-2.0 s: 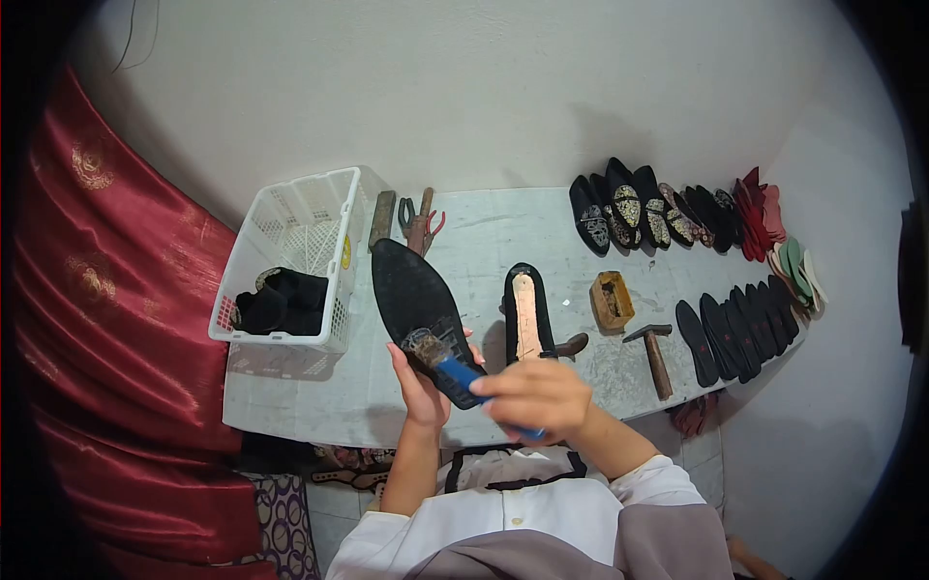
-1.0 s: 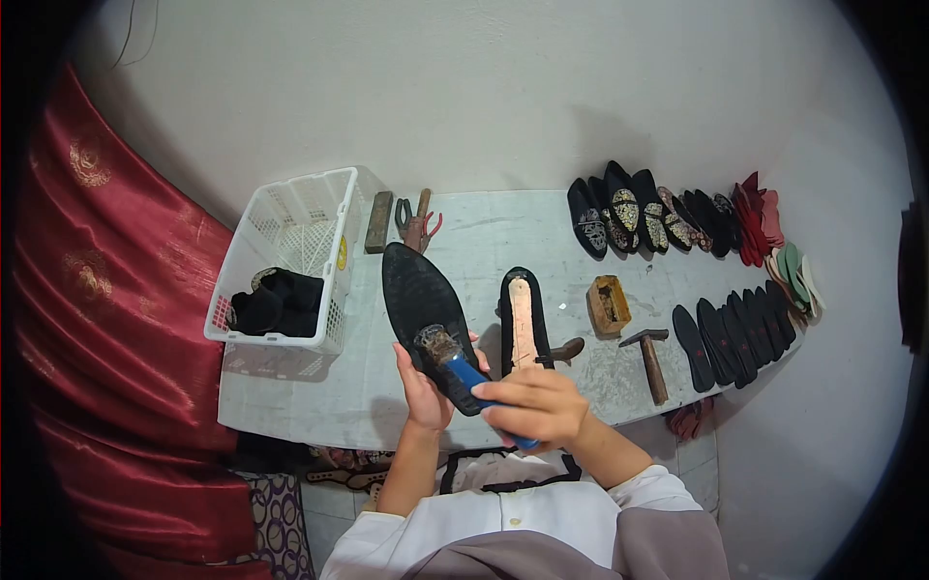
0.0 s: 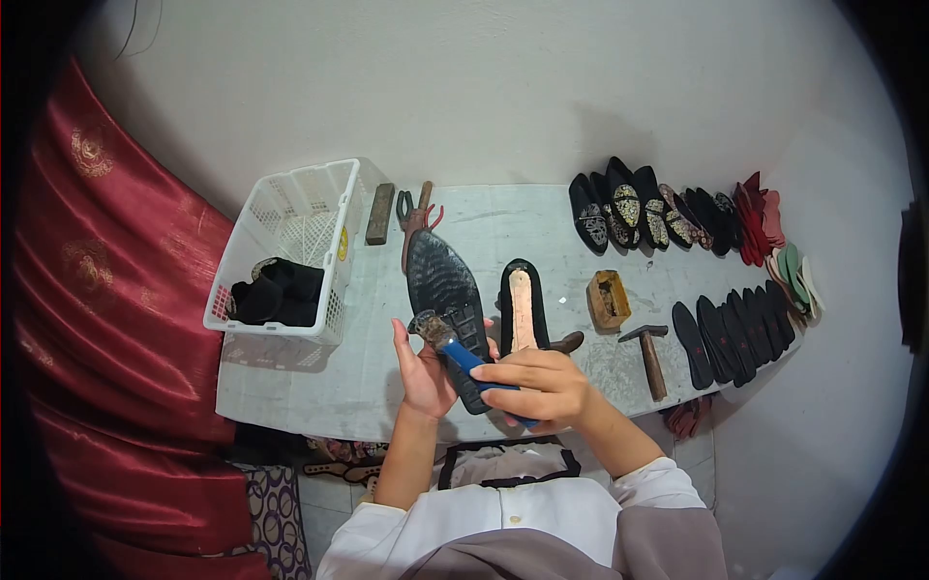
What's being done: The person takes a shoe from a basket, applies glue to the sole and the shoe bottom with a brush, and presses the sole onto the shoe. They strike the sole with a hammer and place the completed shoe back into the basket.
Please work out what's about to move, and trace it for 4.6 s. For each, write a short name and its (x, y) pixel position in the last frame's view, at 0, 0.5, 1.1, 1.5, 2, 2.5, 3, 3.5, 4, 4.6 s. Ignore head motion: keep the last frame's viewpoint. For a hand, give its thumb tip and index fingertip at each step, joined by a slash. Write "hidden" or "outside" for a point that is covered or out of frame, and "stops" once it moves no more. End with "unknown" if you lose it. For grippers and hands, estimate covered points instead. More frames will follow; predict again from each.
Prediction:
black rubber sole: (450, 320) (450, 323) (433, 320) (438, 320) (437, 316) (423, 318) (421, 323) (411, 315) (409, 316) (399, 316)
blue-handled glue brush: (473, 365) (490, 365) (483, 390) (487, 387) (498, 395) (505, 411) (507, 404) (526, 403) (520, 414) (529, 406)
left hand: (384, 321)/(473, 310) (379, 326)/(475, 317) (369, 321)/(451, 306) (377, 321)/(459, 304) (372, 318)/(450, 295) (377, 311)/(434, 292) (372, 320)/(432, 300) (364, 317)/(418, 288) (362, 318)/(417, 289) (348, 322)/(400, 287)
right hand: (501, 413)/(490, 392) (515, 406)/(512, 387) (507, 433)/(501, 414) (513, 430)/(505, 413) (523, 435)/(512, 416) (528, 445)/(519, 428) (537, 436)/(521, 418) (545, 432)/(539, 413) (545, 446)/(537, 428) (555, 437)/(547, 419)

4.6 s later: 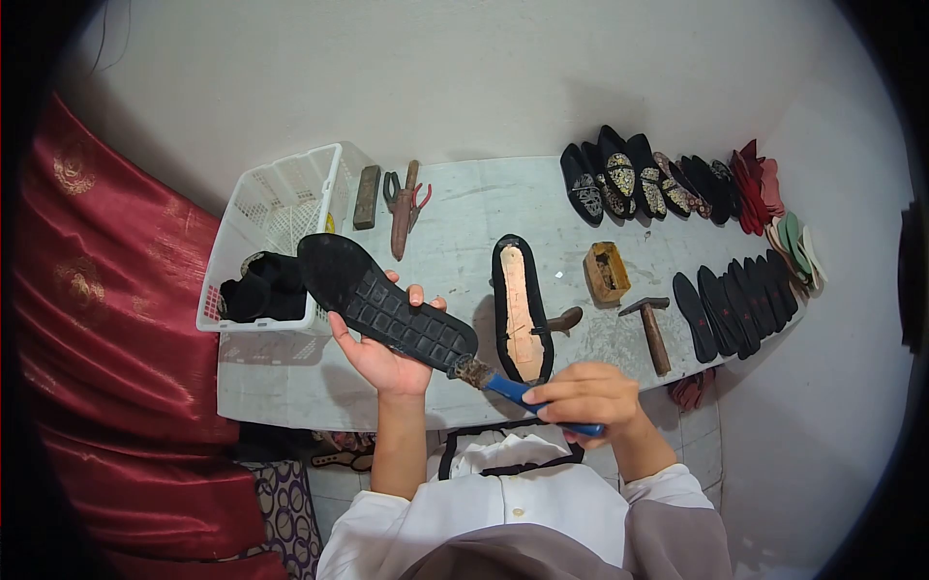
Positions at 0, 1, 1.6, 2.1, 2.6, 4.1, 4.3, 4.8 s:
black rubber sole: (382, 304) (382, 302) (440, 307) (423, 308) (441, 312) (383, 297) (412, 302) (419, 307)
blue-handled glue brush: (524, 396) (534, 394) (533, 348) (518, 407) (491, 374) (512, 393) (501, 355) (510, 372)
left hand: (330, 314)/(380, 274) (340, 313)/(395, 285) (389, 304)/(456, 268) (377, 306)/(424, 263) (393, 307)/(454, 279) (336, 298)/(371, 254) (363, 302)/(411, 261) (367, 306)/(421, 267)
right hand: (553, 427)/(544, 410) (557, 427)/(550, 410) (548, 388)/(546, 363) (544, 437)/(533, 422) (514, 412)/(505, 401) (544, 420)/(526, 407) (530, 385)/(515, 371) (534, 410)/(525, 389)

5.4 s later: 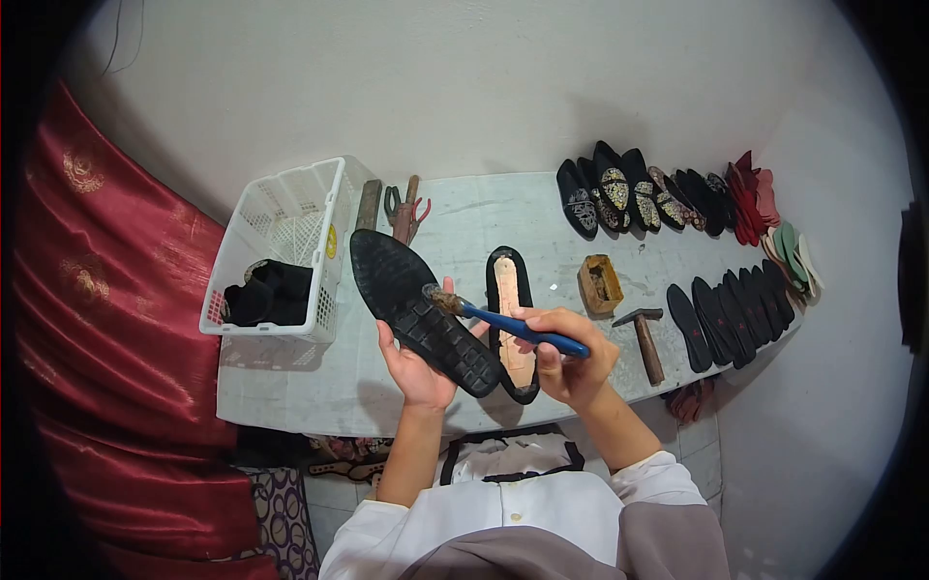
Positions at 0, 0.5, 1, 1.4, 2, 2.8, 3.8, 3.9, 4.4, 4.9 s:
black rubber sole: (421, 312) (411, 310) (403, 312) (397, 311) (396, 310) (387, 307) (387, 306) (381, 308) stops
blue-handled glue brush: (507, 323) (500, 337) (491, 336) (474, 324) (473, 340) (490, 345) (494, 361) (500, 367) (504, 363) (502, 358)
left hand: (373, 324)/(416, 278) (367, 329)/(400, 278) (357, 331)/(393, 279) (352, 328)/(392, 278) (347, 323)/(382, 277) (339, 318)/(371, 272) (343, 312)/(369, 267) (339, 312)/(364, 268) (337, 313)/(366, 270) (331, 314)/(354, 269)
right hand: (527, 345)/(532, 317) (506, 345)/(523, 323) (502, 347)/(517, 319) (486, 343)/(500, 319) (482, 357)/(493, 332) (502, 350)/(509, 326) (504, 370)/(511, 353) (508, 371)/(516, 354) stops

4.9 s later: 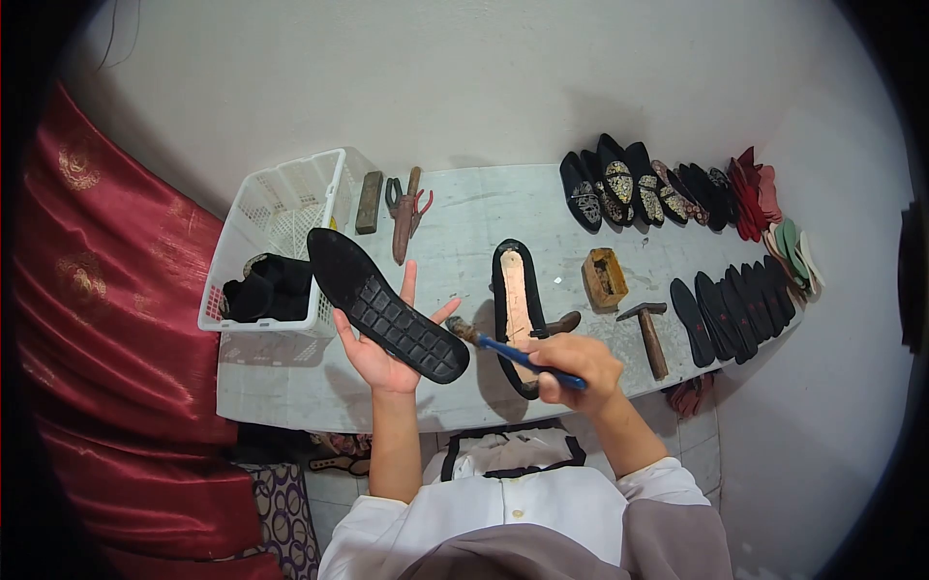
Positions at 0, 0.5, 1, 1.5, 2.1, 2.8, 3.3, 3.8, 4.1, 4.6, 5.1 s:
black rubber sole: (382, 306) (377, 302) (387, 303) (397, 303) (475, 303) (521, 307) (519, 318) stops
blue-handled glue brush: (515, 355) (500, 383) (485, 403) (630, 273) (625, 283) (623, 291) stops
right hand: (526, 370)/(534, 355) (509, 402)/(515, 389) (491, 433)/(498, 413) (651, 275)/(651, 267) (628, 288)/(628, 279) (622, 287)/(596, 295) (537, 315)/(519, 299) (535, 341)/(545, 318) (533, 345)/(543, 316) (534, 341)/(544, 310) (532, 338)/(540, 300)

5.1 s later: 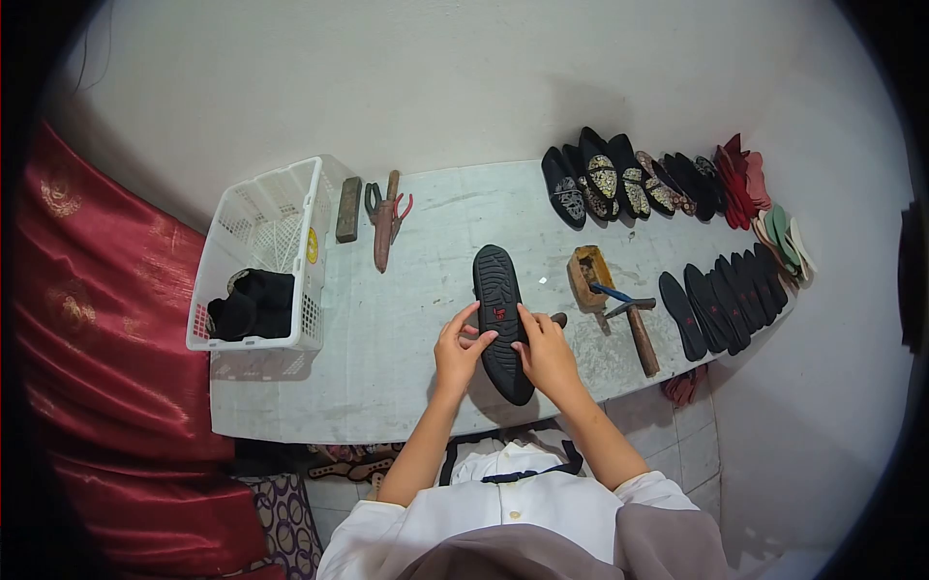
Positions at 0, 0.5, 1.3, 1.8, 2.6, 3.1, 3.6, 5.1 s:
wooden-handled hammer: (640, 335) (640, 335) (640, 335) (640, 335) (640, 335) (639, 333) (654, 329) (543, 283)
left hand: (496, 335)/(474, 305) (490, 327)/(480, 315) (492, 367)/(521, 355) (515, 381)/(521, 359) (523, 372)/(532, 357) stops
right hand: (517, 346)/(522, 308) (514, 352)/(523, 305) (480, 339)/(484, 296) (473, 301)/(487, 254) (533, 301)/(527, 267) (640, 356)/(659, 344) (652, 349)/(661, 360) (529, 311)/(542, 302)

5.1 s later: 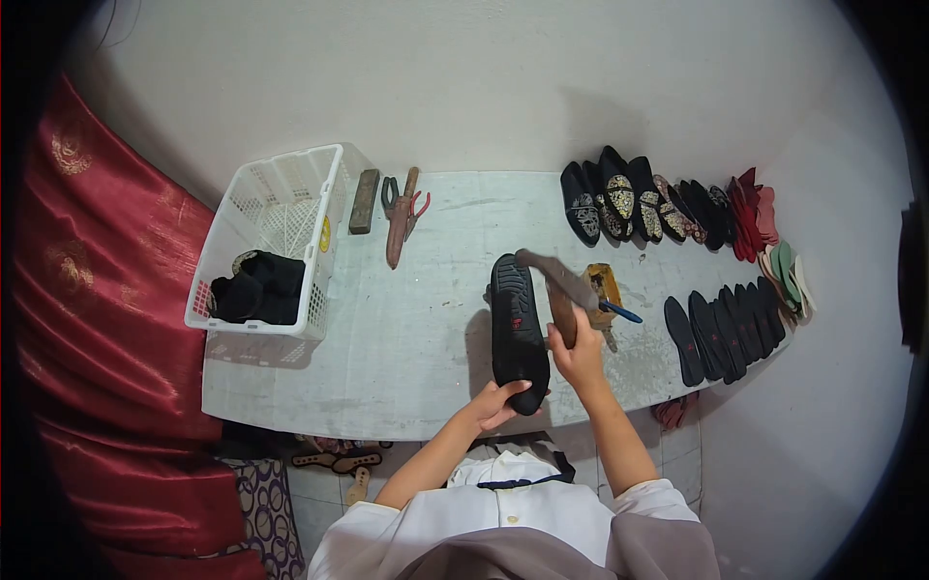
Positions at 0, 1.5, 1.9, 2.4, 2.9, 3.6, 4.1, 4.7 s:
wooden-handled hammer: (560, 297) (543, 327) (550, 333) (536, 344) (547, 350) (555, 366) (538, 379) (555, 380)
right hand: (546, 324)/(559, 317) (535, 356)/(549, 345) (542, 358)/(560, 355) (538, 371)/(554, 356) (544, 385)/(556, 367) (557, 398)/(566, 378) (551, 409)/(554, 393) (561, 414)/(567, 399)

